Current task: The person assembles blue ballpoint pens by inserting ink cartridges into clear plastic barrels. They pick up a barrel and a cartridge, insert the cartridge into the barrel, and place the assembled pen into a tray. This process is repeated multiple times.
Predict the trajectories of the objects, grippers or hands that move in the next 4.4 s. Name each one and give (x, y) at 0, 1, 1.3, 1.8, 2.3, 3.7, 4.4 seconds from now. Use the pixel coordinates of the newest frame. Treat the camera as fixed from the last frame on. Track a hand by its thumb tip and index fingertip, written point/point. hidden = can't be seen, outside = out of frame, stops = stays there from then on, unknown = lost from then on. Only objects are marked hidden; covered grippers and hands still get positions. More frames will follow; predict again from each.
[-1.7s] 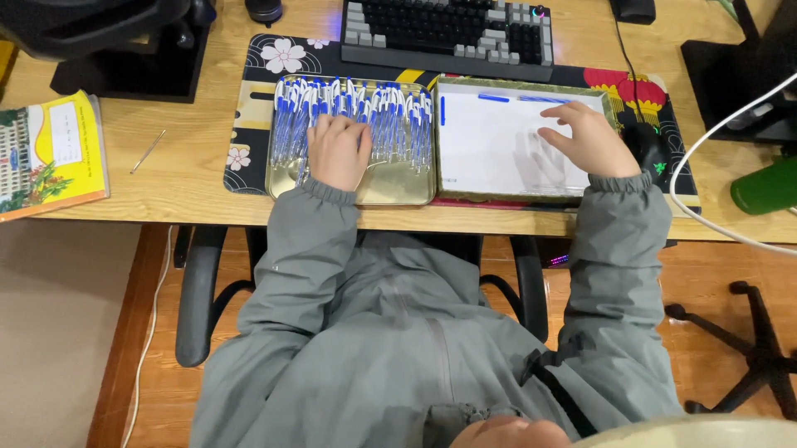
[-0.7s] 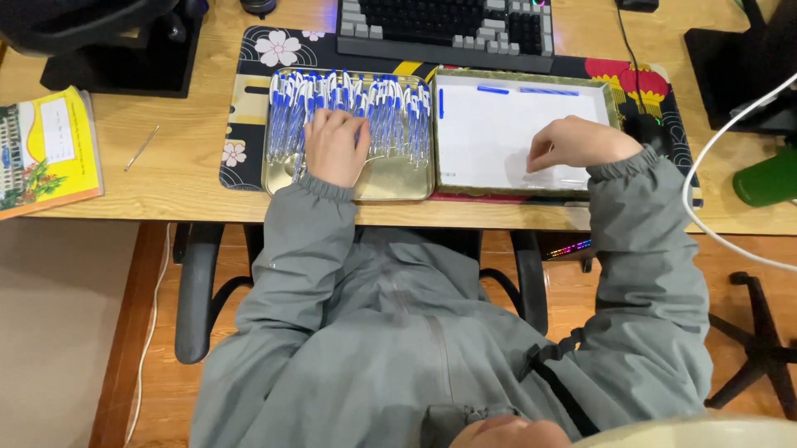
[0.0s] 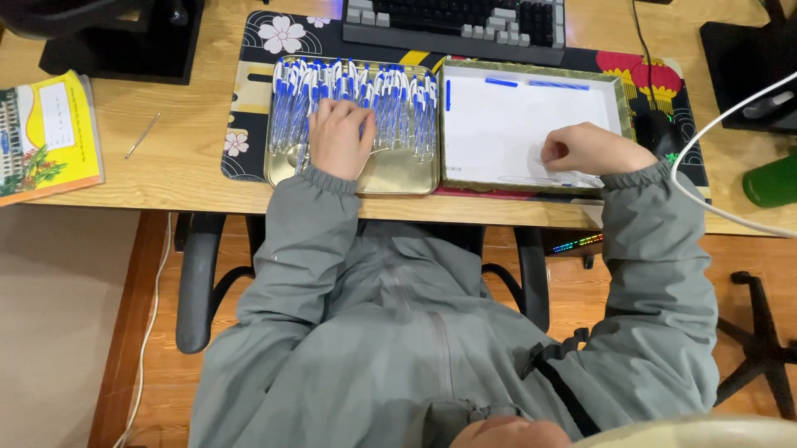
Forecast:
clear pen barrel with white and blue clip: hidden (370, 103) (385, 108) (415, 119) (406, 115) (425, 132) (424, 137)
left hand: (372, 119)/(371, 119) (376, 100)/(373, 92) (383, 101)/(384, 93) (420, 123)/(421, 113) (411, 120)/(411, 112) (432, 139)/(437, 129) (433, 143)/(437, 134)
right hand: (544, 170)/(550, 164) (464, 112)/(459, 102) (451, 116)/(452, 98) (491, 102)/(504, 118) (472, 180)/(471, 173) (453, 178)/(449, 175) (463, 178)/(459, 180)

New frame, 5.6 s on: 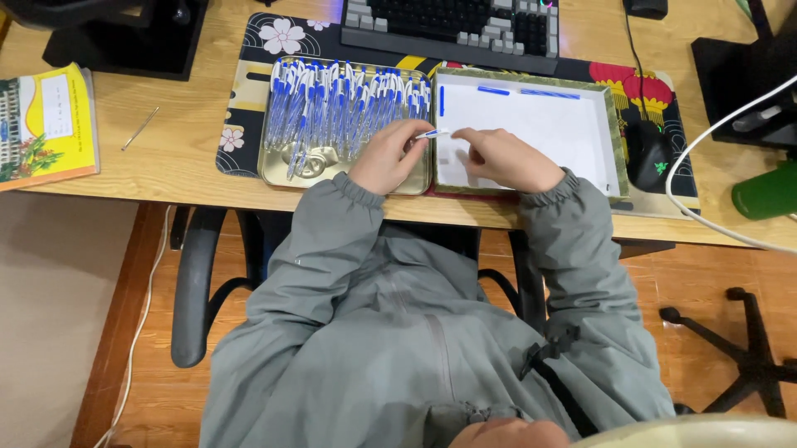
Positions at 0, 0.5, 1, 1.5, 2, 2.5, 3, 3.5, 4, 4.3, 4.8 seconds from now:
thin blue ink cartridge: (549, 93) (549, 93) (549, 93) (549, 93) (549, 93) (549, 93) (549, 93) (539, 95) (506, 109) (504, 117) (477, 124)
right hand: (471, 167)/(459, 143) (446, 141)/(441, 134) (445, 139)/(437, 118) (461, 198)/(465, 185) (434, 196)/(441, 187) (494, 184)/(498, 182) (553, 99)/(552, 99) (551, 98)/(558, 96) (509, 125)/(496, 119) (491, 118)/(486, 108) (462, 127)/(463, 120)

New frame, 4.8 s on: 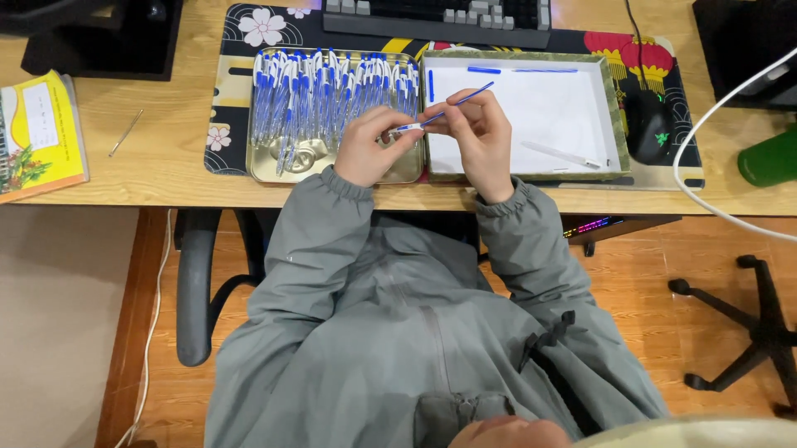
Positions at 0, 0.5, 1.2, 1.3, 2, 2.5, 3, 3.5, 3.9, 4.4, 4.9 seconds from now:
blue pen plunger: (431, 86) (431, 86) (434, 83) (434, 74) (458, 98) (440, 108) (438, 115) (443, 111) (437, 119) (438, 121) (432, 116)
left hand: (418, 130)/(416, 124) (409, 120)/(405, 115) (411, 116)/(414, 102) (411, 116)/(414, 100) (414, 125)/(417, 113) (418, 132)/(419, 120) (414, 127)/(415, 116) (413, 127)/(412, 116) stops
right hand: (450, 107)/(450, 100) (463, 97)/(461, 87) (433, 69)/(450, 87) (436, 85)/(446, 91) (444, 103)/(448, 97) (427, 122)/(431, 116) (426, 119)/(424, 112) (429, 117)/(426, 108) (421, 124)/(420, 115) (421, 130)/(423, 121) (441, 119)/(441, 96)

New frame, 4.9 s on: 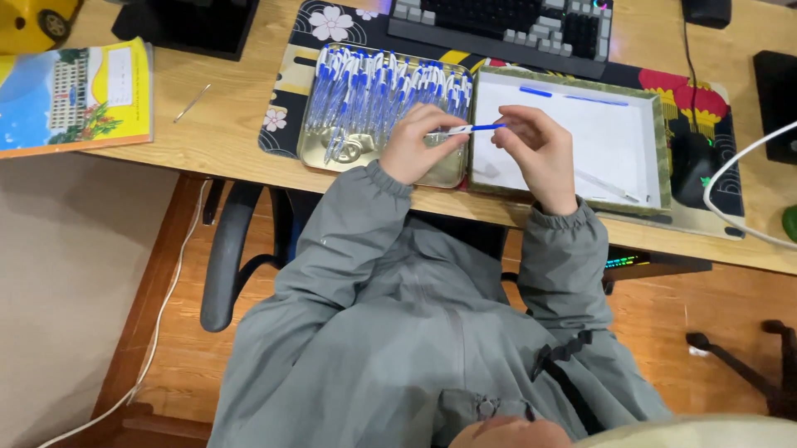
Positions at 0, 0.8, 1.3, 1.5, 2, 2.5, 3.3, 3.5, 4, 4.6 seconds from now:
clear pen barrel with white and blue clip: (442, 132) (448, 143) (448, 131) (455, 144) (394, 101) hidden hidden hidden hidden hidden
blue pen plunger: (488, 127) (477, 142) (474, 128) (484, 144) hidden hidden hidden hidden hidden hidden
clear plastic barrel: (606, 187) (606, 187) (606, 187) (606, 187) (606, 187) (610, 179) (614, 168) (614, 184) (617, 186) (619, 188)
left hand: (464, 138)/(463, 126) (468, 146)/(471, 136) (460, 136)/(463, 120) (467, 150)/(472, 137) (412, 94)/(409, 84) (441, 86)/(427, 73) (519, 200)/(535, 177) (526, 192)/(538, 189) (495, 174)/(496, 184) (493, 173)/(497, 175)
right hand: (497, 131)/(501, 109) (475, 145)/(476, 139) (506, 121)/(496, 122) (488, 139)/(486, 137) (532, 120)/(522, 124) (565, 172)/(568, 174) (601, 164)/(602, 154) (592, 173)/(587, 173) (591, 98)/(591, 91) (599, 183)/(589, 179)

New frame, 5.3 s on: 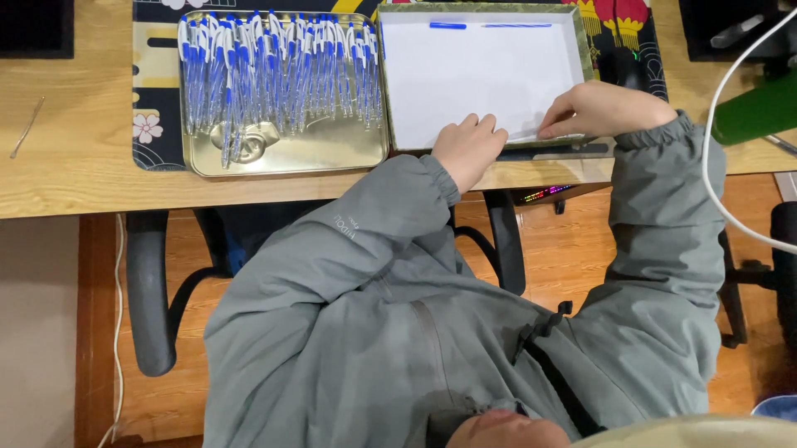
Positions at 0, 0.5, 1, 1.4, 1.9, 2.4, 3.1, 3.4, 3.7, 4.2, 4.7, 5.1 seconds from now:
blue and white ballpoint pen: hidden hidden hidden hidden hidden hidden (442, 85) (452, 82) (446, 90) (455, 111) (476, 118) (447, 147)
blue and white ballpoint pen: hidden hidden hidden hidden hidden hidden hidden (313, 84) (308, 81) (401, 128) (373, 123) (361, 113)
blue pen plunger: hidden hidden hidden hidden hidden hidden hidden hidden hidden hidden (369, 133) (306, 127)
left hand: (469, 151)/(486, 151) (409, 142)/(420, 150) (446, 149)/(461, 141) (463, 161)/(456, 141) (347, 105)/(339, 85) (328, 97)/(319, 80) (384, 116)/(385, 88) (326, 111)/(323, 93) (309, 114)/(306, 72) (384, 141)/(409, 114) (383, 133)/(383, 109) (357, 117)/(341, 92)
right hand: (542, 136)/(540, 135) (544, 89)/(541, 83) (531, 134)/(529, 127) (538, 124)/(536, 121) (404, 187)/(405, 185) (403, 173)/(396, 178) (437, 71)/(437, 85) (447, 67)/(500, 5) (440, 74)/(474, 31) (431, 99)/(426, 91) (473, 79)/(429, 95) (407, 125)/(399, 110)

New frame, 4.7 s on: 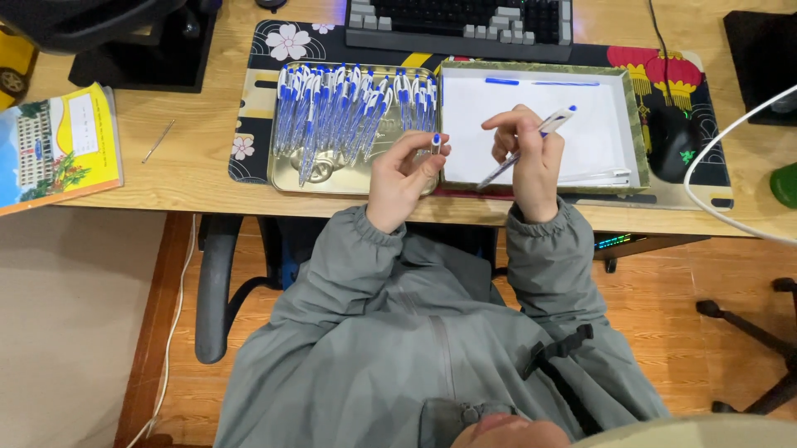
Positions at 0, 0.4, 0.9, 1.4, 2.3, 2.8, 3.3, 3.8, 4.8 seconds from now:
blue and white ballpoint pen: (527, 147) (498, 168) (478, 175) (501, 165) (487, 126) (473, 80) (459, 92) (509, 66) (498, 117)
blue and white ballpoint pen: (435, 146) (426, 136) (425, 139) (435, 150) (426, 127) (422, 123) (425, 123) (426, 124) (409, 128)
blue pen plunger: (437, 137) (389, 129) (393, 135) (444, 156) (449, 93) (450, 78) stops
left hand: (442, 155)/(444, 135) (421, 139)/(410, 118) (424, 144)/(416, 125) (437, 148)/(442, 139) (424, 131)/(430, 113) (419, 128)/(422, 108) (425, 130)/(427, 111) (424, 132)/(425, 112) (417, 136)/(413, 115)
right hand: (526, 113)/(486, 126) (465, 147)/(458, 134) (449, 156)/(440, 147) (472, 163)/(460, 139) (472, 122)/(472, 117) (465, 81)/(470, 77) (470, 84)/(455, 83) (502, 47)/(508, 46) (464, 105)/(463, 107)

